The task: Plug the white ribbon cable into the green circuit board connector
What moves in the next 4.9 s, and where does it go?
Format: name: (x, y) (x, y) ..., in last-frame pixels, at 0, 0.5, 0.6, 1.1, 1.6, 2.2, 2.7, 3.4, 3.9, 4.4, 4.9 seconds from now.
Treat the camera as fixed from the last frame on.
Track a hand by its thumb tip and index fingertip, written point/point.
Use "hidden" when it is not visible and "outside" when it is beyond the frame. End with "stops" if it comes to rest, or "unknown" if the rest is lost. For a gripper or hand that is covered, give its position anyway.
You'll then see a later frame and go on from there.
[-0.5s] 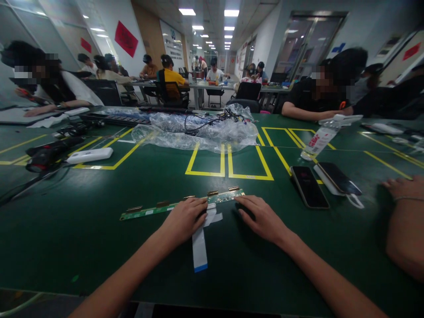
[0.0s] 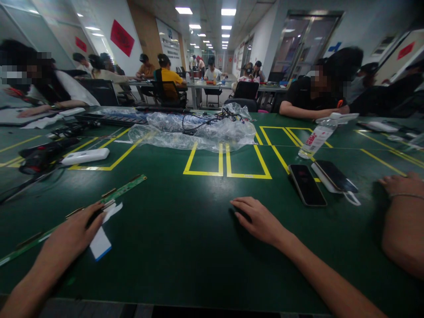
long green circuit board: (89, 213) (74, 215) (76, 214) (76, 214) (76, 214) (76, 214) (76, 214) (132, 216) (201, 194) stops
white ribbon cable with blue tip: (99, 233) (97, 234) (100, 236) (200, 235) (213, 229) (215, 228) (214, 228) (214, 228) (213, 234) (209, 228) (207, 228)
left hand: (105, 214)/(103, 206) (97, 216)/(90, 203) (105, 215)/(99, 203) (211, 215)/(215, 201) (223, 209)/(226, 198) (220, 210)/(222, 198) (149, 195)/(141, 184) (163, 226)/(156, 203) (222, 212)/(220, 193) (217, 205)/(220, 200) (217, 202)/(219, 203)
right hand: (238, 215)/(230, 202) (238, 217)/(229, 204) (238, 217)/(229, 204) (236, 216)/(229, 200) (233, 221)/(231, 200) (231, 225)/(230, 198) (231, 224)/(230, 199) (232, 224)/(231, 200) (232, 226)/(229, 204) (230, 226)/(228, 202) (228, 225)/(226, 201)

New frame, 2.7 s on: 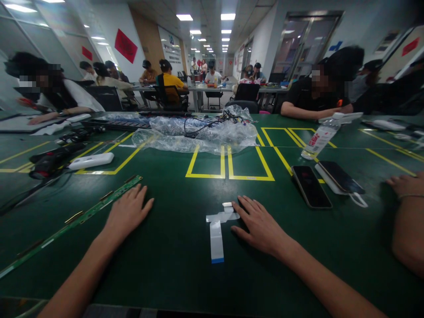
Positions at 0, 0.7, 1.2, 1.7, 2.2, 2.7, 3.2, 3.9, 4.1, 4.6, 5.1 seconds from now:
long green circuit board: (85, 217) (135, 221) (202, 199) (203, 199) (203, 200) (203, 201) (203, 200) (202, 200) (203, 201) (185, 206) (90, 219)
white ribbon cable with blue tip: (216, 231) (216, 231) (215, 238) (211, 232) (209, 232) (209, 232) (209, 232) (209, 232) (210, 232) (191, 242) (115, 232)
left hand: (151, 199)/(144, 188) (165, 230)/(158, 207) (224, 216)/(221, 197) (219, 209)/(221, 204) (219, 206)/(221, 206) (219, 207)/(222, 208) (219, 207)/(221, 207) (218, 206)/(221, 207) (219, 208)/(226, 204) (201, 223)/(208, 208) (113, 219)/(112, 205)
right hand: (232, 229)/(232, 203) (234, 228)/(232, 204) (234, 230)/(230, 208) (232, 230)/(229, 205) (230, 229)/(228, 205) (228, 227)/(228, 204) (230, 226)/(228, 206) (231, 226)/(228, 206) (233, 227)/(228, 207) (235, 228)/(227, 208) (234, 230)/(226, 213)

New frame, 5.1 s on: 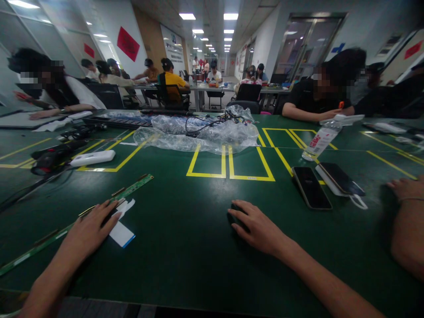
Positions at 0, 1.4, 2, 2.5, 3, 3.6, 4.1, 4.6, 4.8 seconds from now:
long green circuit board: (94, 215) (86, 214) (86, 214) (86, 214) (89, 215) (161, 214) (205, 200) stops
white ribbon cable with blue tip: (118, 228) (219, 234) stops
left hand: (116, 216)/(116, 201) (225, 217)/(229, 203) (226, 218)/(229, 204) (200, 207)/(200, 191) (105, 217)/(101, 207) (183, 227)/(182, 205) (224, 216)/(224, 198) (222, 207)/(224, 204) (223, 206)/(224, 205)
right hand: (236, 228)/(228, 211) (234, 223)/(232, 203) stops

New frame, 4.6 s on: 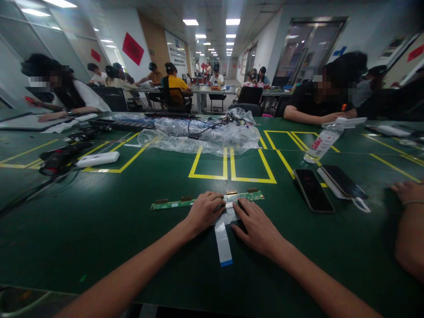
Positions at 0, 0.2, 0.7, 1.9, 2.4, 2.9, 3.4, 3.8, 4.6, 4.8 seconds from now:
long green circuit board: (208, 201) (208, 201) (207, 201) (208, 202) (207, 202) (207, 204) (208, 201) (191, 204) (102, 214) (102, 212)
white ribbon cable with blue tip: (222, 234) (222, 233) (221, 233) (221, 233) (221, 232) (222, 232) (222, 230) (203, 238) (133, 223) (134, 224)
left hand: (224, 208)/(225, 205) (225, 207)/(225, 206) (225, 206)/(224, 207) (225, 206)/(224, 207) (225, 206)/(224, 207) (225, 206)/(224, 207) (226, 208)/(229, 204) (212, 218)/(214, 204) (133, 208)/(122, 197) (137, 208)/(128, 195)

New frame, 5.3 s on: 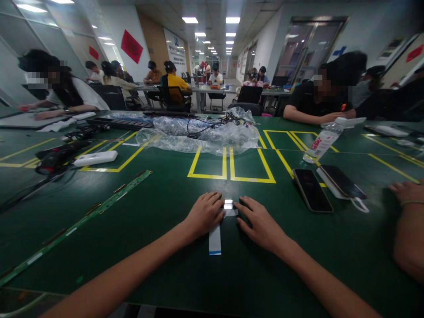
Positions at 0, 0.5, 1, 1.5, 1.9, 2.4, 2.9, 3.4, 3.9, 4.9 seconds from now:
long green circuit board: (95, 214) (95, 214) (95, 214) (104, 214) (164, 214) (210, 199) (208, 199) (206, 199) (206, 200) (168, 213)
white ribbon cable with blue tip: (215, 229) (222, 230) (223, 228) (223, 228) (223, 228) (224, 233) (218, 232) (216, 231) (215, 232) (180, 243)
left hand: (224, 212)/(226, 200) (230, 212)/(232, 202) (180, 196)/(177, 185) (116, 223)/(118, 207) (184, 229)/(184, 205) (225, 209)/(229, 200) (223, 206)/(226, 204) (223, 205)/(223, 206) (223, 205)/(224, 206) (185, 226)/(189, 207)
right hand: (239, 221)/(234, 204) (237, 221)/(235, 203) (237, 222)/(235, 201) (239, 222)/(236, 203) (238, 224)/(236, 204) (238, 229)/(235, 204) (233, 229)/(230, 204) (236, 225)/(232, 205) (235, 224)/(232, 205) (241, 222)/(235, 206)

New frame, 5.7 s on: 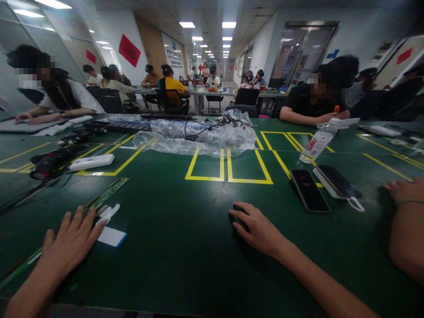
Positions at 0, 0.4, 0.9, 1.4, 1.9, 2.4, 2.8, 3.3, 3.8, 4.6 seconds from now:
long green circuit board: (73, 226) (77, 220) (77, 220) (77, 220) (77, 220) (94, 219) (173, 210) (202, 202) (199, 204) (198, 204)
white ribbon cable with blue tip: (106, 231) (190, 239) (218, 233) (219, 234) (218, 234) (218, 234) (217, 238) stops
left hand: (97, 226)/(102, 216) (195, 224)/(201, 207) (224, 220)/(229, 204) (223, 217)/(226, 205) (156, 209)/(150, 197) (116, 227)/(119, 215) (194, 220)/(198, 206) (220, 209)/(222, 207) stops

